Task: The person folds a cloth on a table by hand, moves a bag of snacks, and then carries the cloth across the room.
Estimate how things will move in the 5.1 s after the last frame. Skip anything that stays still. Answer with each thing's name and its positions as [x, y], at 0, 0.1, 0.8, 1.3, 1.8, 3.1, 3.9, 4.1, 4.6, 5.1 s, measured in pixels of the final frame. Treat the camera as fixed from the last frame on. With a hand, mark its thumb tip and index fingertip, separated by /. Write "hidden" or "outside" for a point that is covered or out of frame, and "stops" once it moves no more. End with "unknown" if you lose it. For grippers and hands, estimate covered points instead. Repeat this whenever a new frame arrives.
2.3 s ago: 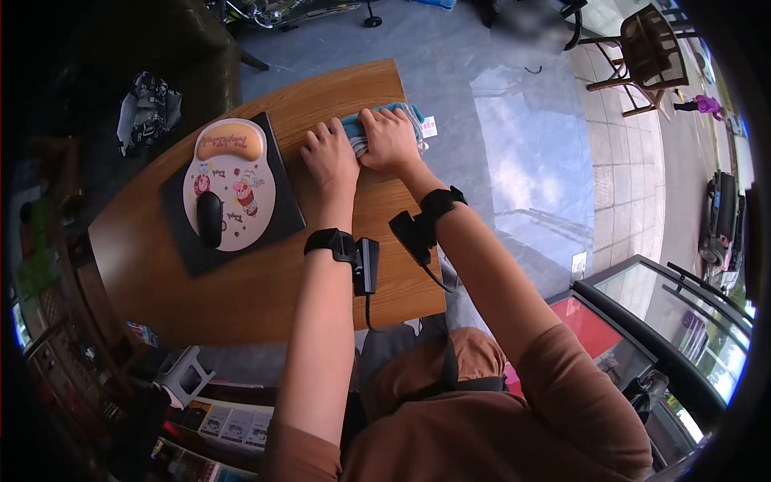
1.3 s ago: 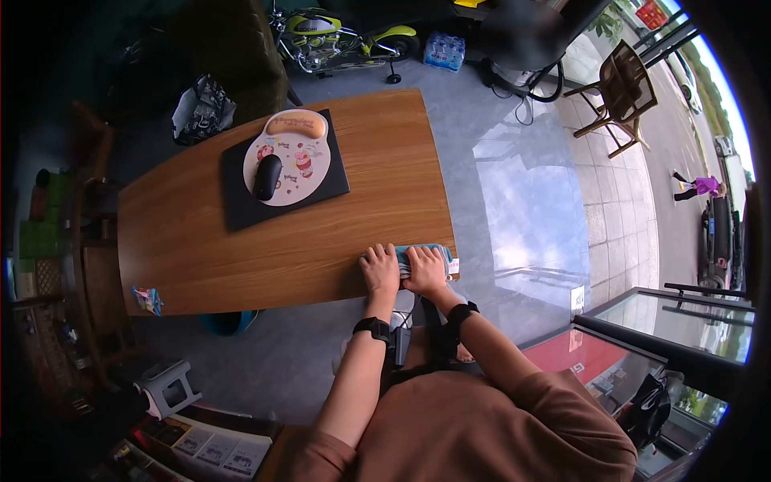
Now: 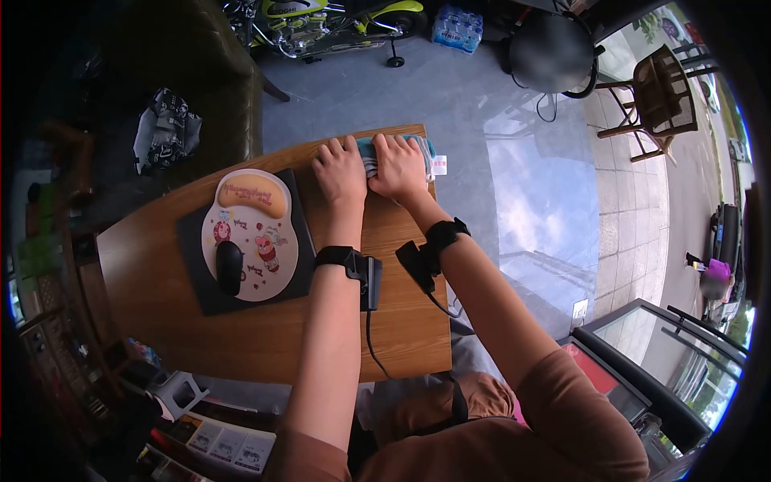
teal and white striped cloth: [383, 157] [385, 168] [403, 357] [401, 362] [393, 280] [405, 324] [406, 348] [401, 312] [382, 185] [371, 148]
left hand: [348, 158]/[344, 146] [351, 176]/[346, 160] [382, 361]/[377, 348] [379, 359]/[375, 351] [368, 281]/[364, 273] [381, 324]/[376, 313] [386, 349]/[380, 340] [379, 312]/[372, 299] [354, 191]/[348, 175] [341, 152]/[335, 146]
right hand: [375, 171]/[379, 150] [379, 184]/[384, 164] [400, 372]/[404, 357] [398, 378]/[398, 365] [387, 299]/[391, 281] [402, 338]/[405, 323] [403, 363]/[406, 349] [398, 329]/[401, 312] [379, 202]/[380, 179] [367, 163]/[369, 145]

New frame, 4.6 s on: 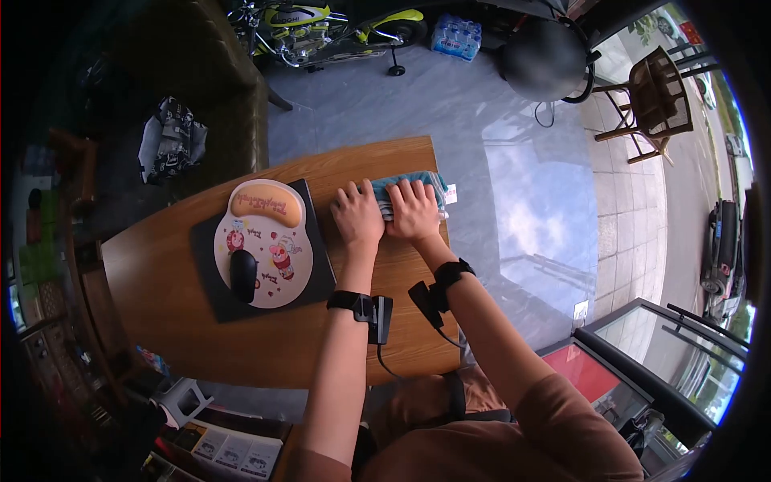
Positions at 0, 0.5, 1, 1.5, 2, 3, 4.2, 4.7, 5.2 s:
teal and white striped cloth: [394, 195] [383, 160] [415, 287] [411, 365] [359, 362] [219, 362] [140, 292] [168, 330] [208, 385]
left hand: [366, 202]/[360, 186] [354, 164]/[348, 158] [395, 298]/[387, 287] [394, 370]/[388, 364] [370, 376]/[350, 381] [230, 375]/[219, 378] [142, 302]/[136, 300] [170, 338]/[160, 330] [207, 389]/[195, 378]
right hand: [391, 211]/[392, 190] [380, 175]/[382, 158] [414, 304]/[416, 285] [407, 376]/[411, 364] [377, 367]/[355, 367] [234, 369]/[216, 367] [142, 303]/[136, 296] [172, 341]/[163, 330] [212, 393]/[204, 385]

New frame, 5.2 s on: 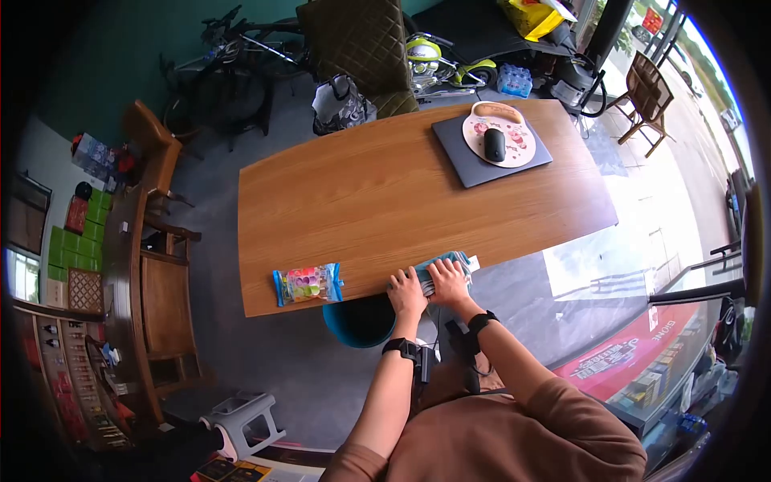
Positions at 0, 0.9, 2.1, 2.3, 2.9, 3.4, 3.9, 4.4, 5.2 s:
teal and white striped cloth: [431, 274] [403, 161] [397, 144] [404, 181] [423, 265] [407, 220] [379, 149] [368, 123] [378, 158]
left hand: [418, 292]/[409, 270] [387, 172]/[384, 163] [379, 155]/[373, 141] [389, 193]/[383, 178] [406, 273]/[399, 256] [394, 231]/[387, 218] [366, 159]/[360, 150] [354, 129]/[350, 124] [369, 173]/[359, 159]
right hand: [432, 288]/[431, 269] [402, 172]/[401, 155] [392, 153]/[394, 138] [403, 192]/[404, 175] [420, 277]/[424, 260] [409, 232]/[408, 213] [379, 157]/[377, 144] [367, 129]/[367, 118] [380, 167]/[378, 152]

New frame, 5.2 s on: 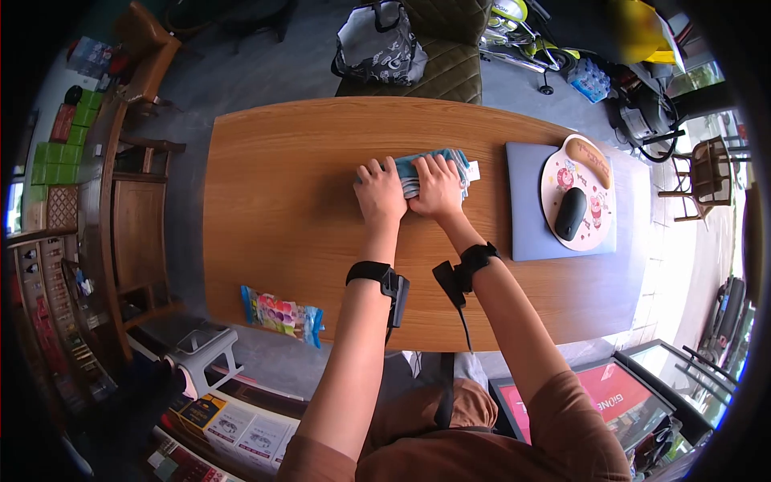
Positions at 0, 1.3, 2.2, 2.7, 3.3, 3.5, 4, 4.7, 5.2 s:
teal and white striped cloth: [414, 175] [388, 298] [290, 175] [281, 151] [291, 169] [312, 193] [403, 310] [409, 354] [420, 346]
left hand: [393, 191]/[384, 165] [370, 303]/[362, 292] [273, 179]/[269, 177] [261, 153]/[259, 148] [271, 176]/[266, 168] [290, 198]/[285, 191] [381, 318]/[374, 296] [382, 360]/[373, 338] [392, 358]/[377, 331]
right hand: [414, 192]/[417, 169] [390, 313]/[387, 289] [289, 188]/[285, 166] [272, 159]/[275, 141] [287, 179]/[285, 160] [311, 208]/[307, 185] [400, 329]/[402, 305] [395, 372]/[399, 356] [404, 360]/[408, 348]

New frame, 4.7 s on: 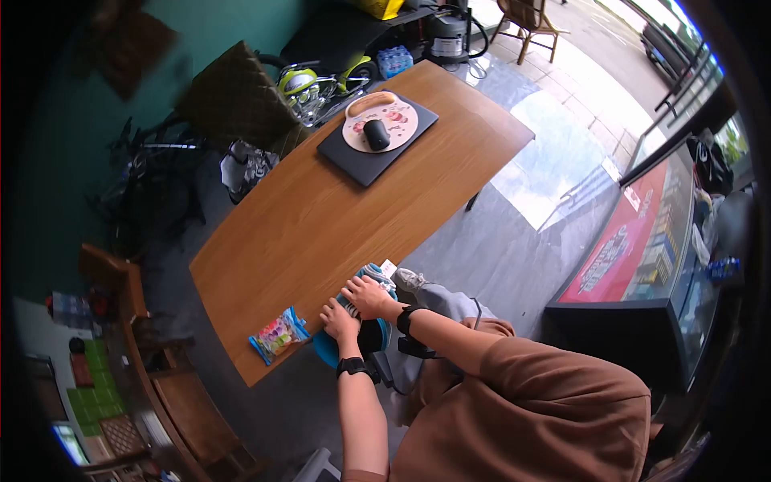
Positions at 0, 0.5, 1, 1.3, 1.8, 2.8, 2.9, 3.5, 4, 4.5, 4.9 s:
teal and white striped cloth: [361, 292] [367, 284] [436, 192] [479, 156] [468, 163] [337, 272] [350, 252] [494, 127] [499, 135] [408, 207] [419, 208]
left hand: [356, 316]/[331, 300] [360, 308]/[334, 296] [420, 207]/[409, 197] [462, 157]/[458, 153] [453, 171]/[449, 163] [337, 292]/[315, 289] [346, 275]/[326, 270] [476, 129]/[471, 126] [489, 150]/[478, 134] [405, 233]/[378, 224] [423, 230]/[396, 227]
right hand: [361, 310]/[346, 291] [354, 293]/[349, 284] [435, 201]/[427, 186] [482, 160]/[478, 146] [467, 167]/[464, 152] [335, 286]/[321, 274] [347, 267]/[332, 255] [497, 133]/[489, 120] [499, 141]/[492, 127] [400, 219]/[389, 207] [421, 222]/[407, 208]

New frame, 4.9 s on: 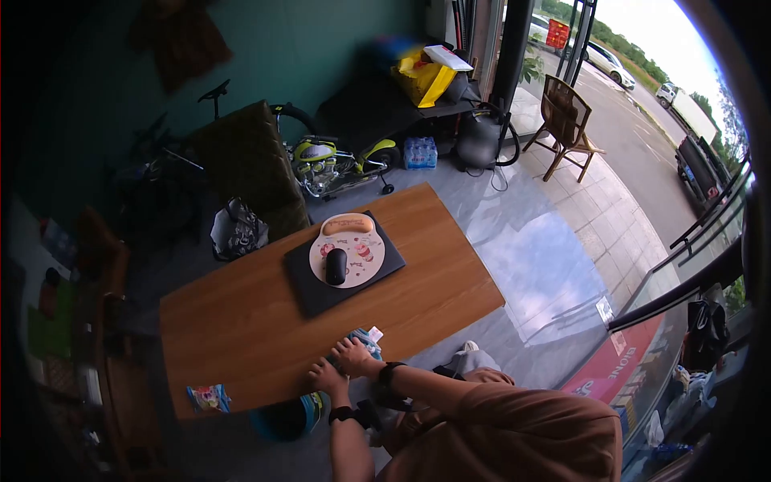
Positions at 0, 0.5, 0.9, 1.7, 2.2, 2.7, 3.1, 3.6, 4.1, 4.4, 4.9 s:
teal and white striped cloth: [348, 353] [481, 289] [486, 288] [415, 323] [436, 303] [464, 268] [484, 289] [490, 295] [460, 301] [438, 274] [413, 218]
left hand: [346, 373]/[322, 363] [465, 293]/[461, 289] [472, 295]/[466, 287] [399, 338]/[393, 333] [431, 323]/[413, 318] [468, 283]/[455, 278] [485, 305]/[478, 305] [495, 311]/[485, 315] [474, 313]/[465, 329] [454, 282]/[448, 299] [410, 227]/[406, 229]
right hand: [344, 368]/[336, 351] [485, 298]/[480, 283] [484, 293]/[482, 278] [417, 343]/[404, 319] [440, 314]/[423, 300] [473, 273]/[457, 265] [492, 290]/[478, 288] [497, 299]/[482, 300] [473, 309]/[457, 314] [453, 276]/[438, 282] [416, 217]/[401, 218]

